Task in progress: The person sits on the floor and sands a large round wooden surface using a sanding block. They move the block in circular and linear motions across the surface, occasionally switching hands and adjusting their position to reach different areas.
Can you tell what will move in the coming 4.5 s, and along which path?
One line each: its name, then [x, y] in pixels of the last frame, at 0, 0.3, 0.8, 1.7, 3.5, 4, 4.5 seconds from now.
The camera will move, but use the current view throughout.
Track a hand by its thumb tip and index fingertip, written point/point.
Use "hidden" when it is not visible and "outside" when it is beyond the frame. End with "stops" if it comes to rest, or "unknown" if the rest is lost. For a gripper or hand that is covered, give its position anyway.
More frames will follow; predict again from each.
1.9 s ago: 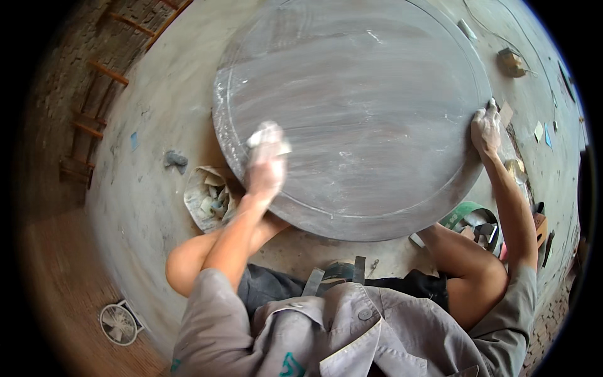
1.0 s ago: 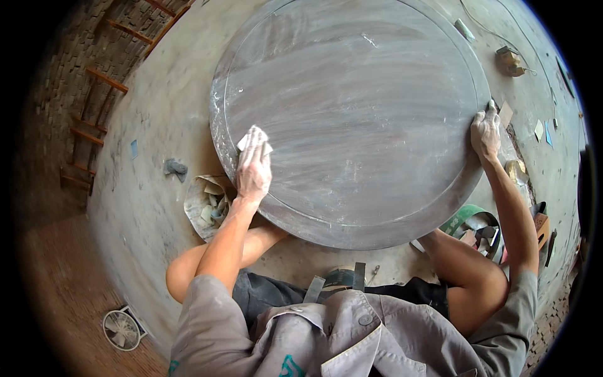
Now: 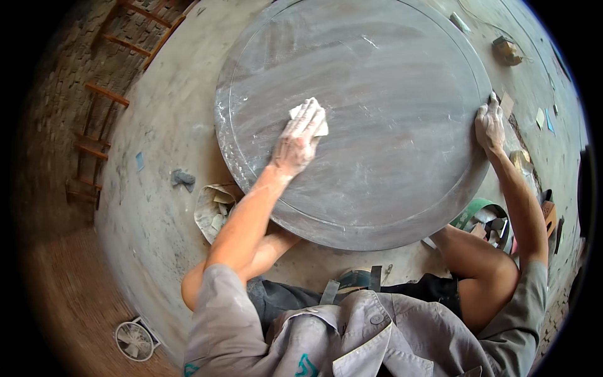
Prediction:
folded pale sandpaper: [310, 119] [306, 118] [316, 120] [220, 143] [234, 138] [244, 140] [234, 141]
left hand: [317, 134]/[321, 112] [312, 134]/[321, 112] [317, 136]/[327, 115] [221, 147]/[213, 132] [235, 141]/[230, 128] [239, 144]/[237, 129] [240, 144]/[235, 129]
right hand: [486, 104]/[494, 93] [485, 105]/[494, 93] [483, 103]/[490, 91] [255, 169]/[252, 139] [461, 205]/[474, 186] [297, 208]/[292, 180] [375, 184]/[384, 163]

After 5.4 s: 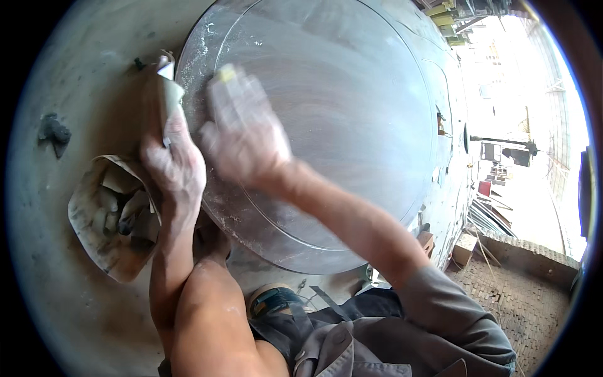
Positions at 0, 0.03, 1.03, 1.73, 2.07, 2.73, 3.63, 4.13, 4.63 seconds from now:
folded pale sandpaper: [168, 92] [163, 90] [177, 106] [197, 104] [211, 107] [275, 166] [322, 219] [353, 194] [300, 183]
left hand: [176, 104]/[174, 82] [171, 106]/[171, 83] [180, 114]/[174, 85] [199, 108]/[199, 85] [203, 115]/[206, 91] [271, 170]/[271, 159] [295, 218]/[295, 208] [220, 77]/[203, 52] [219, 80]/[201, 56]
right hand: [219, 117]/[237, 72] [211, 141]/[223, 92] [260, 184]/[253, 143] [365, 232]/[380, 206] [301, 199]/[299, 162] [320, 227]/[332, 188] [331, 211]/[300, 202] [344, 212]/[340, 185] [299, 203]/[295, 171]

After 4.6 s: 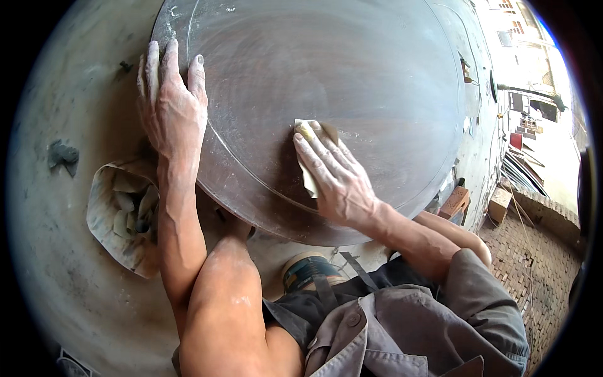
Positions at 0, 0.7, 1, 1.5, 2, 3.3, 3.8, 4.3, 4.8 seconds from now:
folded pale sandpaper: [314, 149] [329, 150] [325, 151] [324, 136] [333, 140] [321, 136] [289, 132] [336, 136] [384, 148]
right hand: [316, 171]/[306, 136] [322, 171]/[310, 137] [328, 169]/[313, 138] [328, 157]/[315, 125] [329, 159]/[313, 128] [319, 159]/[300, 127] [302, 158]/[281, 125] [336, 164]/[317, 129] [366, 174]/[360, 141]

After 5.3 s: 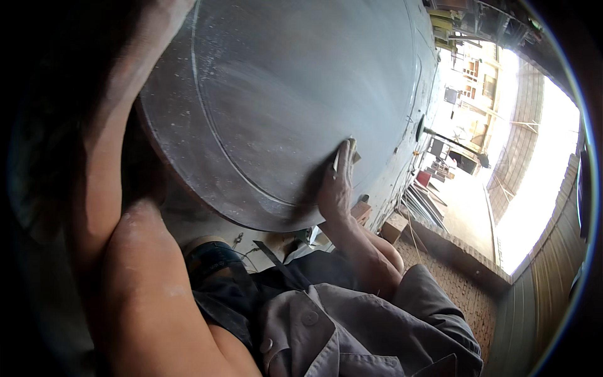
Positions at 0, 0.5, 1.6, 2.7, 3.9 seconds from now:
folded pale sandpaper: [348, 156] [371, 176] [350, 162] [344, 160] [326, 158]
right hand: [323, 165]/[334, 136] [363, 175]/[367, 163] [338, 166]/[350, 150] [335, 168]/[351, 152] [323, 170]/[338, 151]

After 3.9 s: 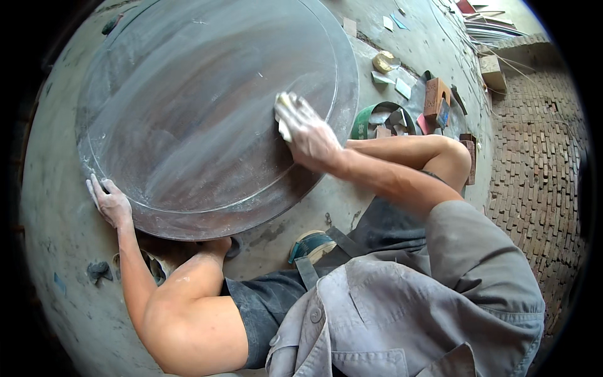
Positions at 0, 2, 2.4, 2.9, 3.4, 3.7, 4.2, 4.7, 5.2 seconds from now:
folded pale sandpaper: [287, 114] [294, 149] [301, 105] [337, 55] [306, 66] [304, 69] [339, 40] [298, 54] [331, 37]
right hand: [298, 123]/[289, 98] [312, 155]/[297, 133] [310, 117]/[297, 93] [328, 69]/[324, 49] [311, 75]/[305, 53] [311, 76]/[306, 54] [328, 52]/[325, 36] [307, 62]/[302, 42] [322, 49]/[321, 33]

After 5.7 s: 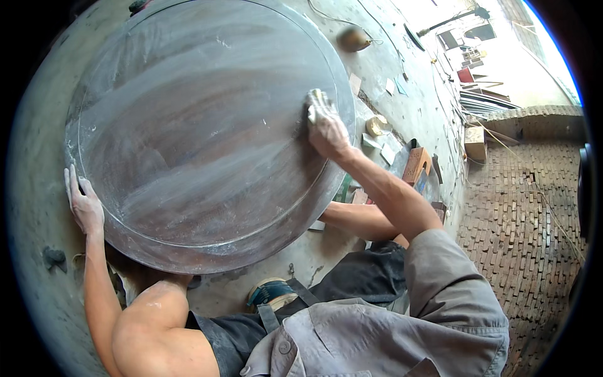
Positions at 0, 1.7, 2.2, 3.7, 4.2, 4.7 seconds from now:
folded pale sandpaper: [316, 105] [340, 107] [341, 112] [339, 106] stops
right hand: [320, 118]/[321, 98] [334, 114]/[336, 98] stops

